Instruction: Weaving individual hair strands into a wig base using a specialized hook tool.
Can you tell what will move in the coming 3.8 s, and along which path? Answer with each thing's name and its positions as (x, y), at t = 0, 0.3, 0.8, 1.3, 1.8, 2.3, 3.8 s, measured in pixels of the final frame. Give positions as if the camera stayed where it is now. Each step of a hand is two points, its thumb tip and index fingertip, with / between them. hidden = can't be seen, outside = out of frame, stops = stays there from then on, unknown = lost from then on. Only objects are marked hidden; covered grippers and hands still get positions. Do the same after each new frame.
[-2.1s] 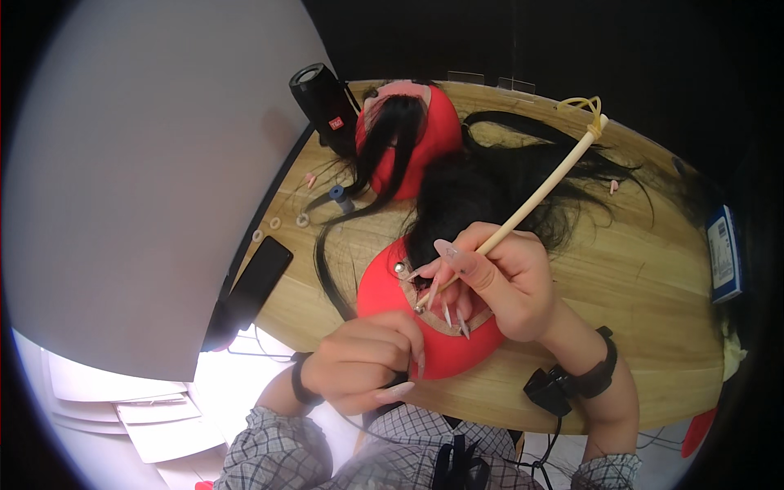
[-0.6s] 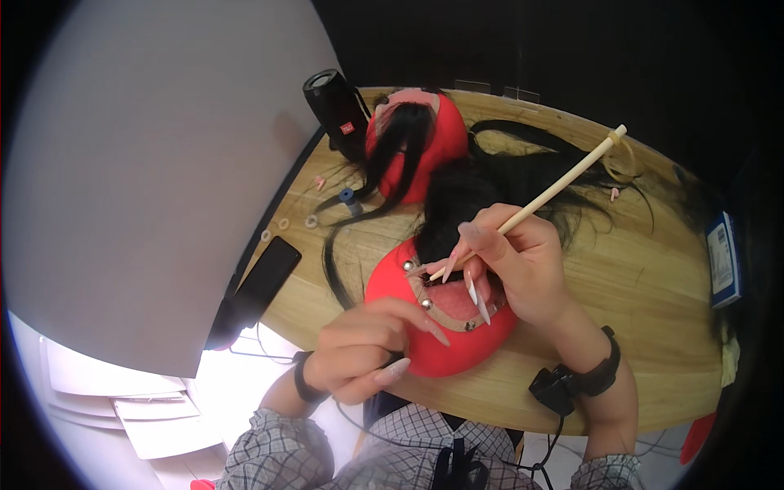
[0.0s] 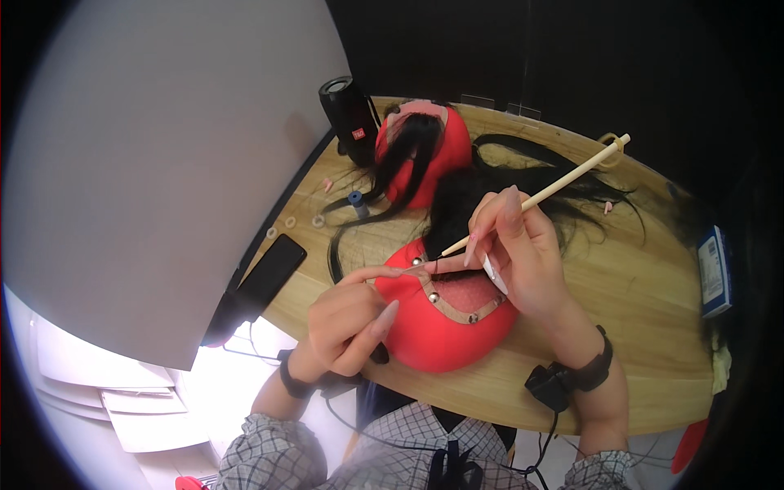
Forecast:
wooden hook tool with rubber band: (537, 197) (547, 177) (554, 142) (589, 63) (547, 254) (521, 250) (502, 288)
long bundle of black hair strands: (375, 353) (354, 339) (252, 298) (363, 311) (349, 268) (329, 256) (377, 275)
left hand: (386, 313)/(386, 327) (334, 260)/(344, 296) (183, 212)/(200, 241) (425, 244)/(397, 284) (382, 192)/(417, 214) (327, 144)/(326, 200) (409, 188)/(405, 229)
right hand: (508, 195)/(481, 236) (521, 171)/(484, 221) (536, 125)/(495, 178) (593, 33)/(545, 61) (478, 249)/(468, 211) (455, 232)/(447, 229) (457, 276)/(454, 268)

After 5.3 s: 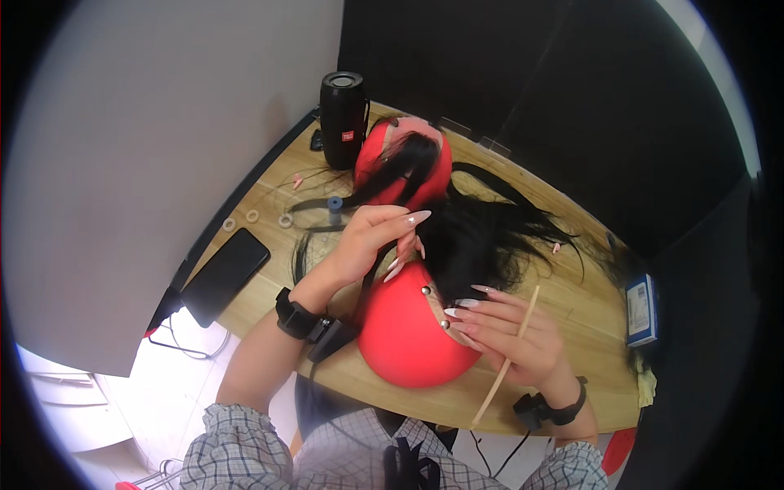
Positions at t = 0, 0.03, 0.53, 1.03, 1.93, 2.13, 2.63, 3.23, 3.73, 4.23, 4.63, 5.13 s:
wooden hook tool with rubber band: (511, 356) (512, 356) (502, 361) (482, 356) (611, 147) (577, 204) (544, 362) (499, 348) (555, 210) (603, 259) (521, 360) (496, 296)
long bundle of black hair strands: (366, 287) (367, 286) (366, 288) (368, 290) (363, 275) (367, 275) (369, 274) (367, 274) (363, 273) (365, 265) (366, 269) (375, 273)
left hand: (415, 213)/(400, 250) (415, 213)/(401, 250) (418, 217)/(404, 253) (421, 224)/(410, 258) (398, 201)/(388, 236) (403, 202)/(392, 237) (401, 209)/(390, 241) (402, 210)/(392, 244) (399, 211)/(389, 245) (395, 208)/(387, 241) (396, 213)/(386, 242) (405, 219)/(396, 249)
right hand: (475, 339)/(472, 326) (475, 339)/(472, 326) (474, 335)/(474, 320) (452, 335)/(449, 310) (581, 113)/(562, 113) (560, 181)/(552, 194) (511, 339)/(508, 326) (466, 334)/(456, 311) (527, 165)/(504, 155) (582, 227)/(574, 216) (491, 335)/(488, 313) (465, 271)/(453, 249)

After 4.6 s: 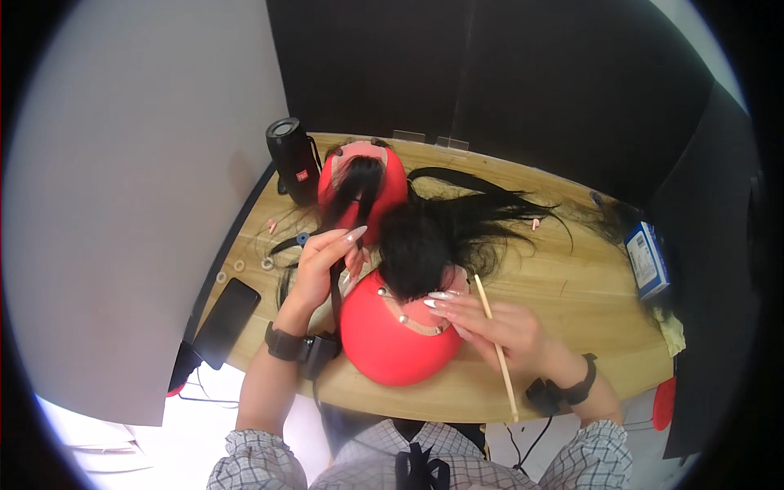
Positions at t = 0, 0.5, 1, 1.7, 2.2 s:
wooden hook tool with rubber band: (499, 347) (465, 289) (466, 317) (462, 305) (526, 266)
left hand: (349, 235)/(347, 263) (360, 238)/(359, 267) (327, 223)/(333, 252) (297, 211)/(302, 239) (302, 213)/(306, 243)
right hand: (464, 328)/(450, 307) (428, 272)/(409, 255) (456, 290)/(448, 263) (430, 308)/(421, 275) (486, 236)/(480, 219)

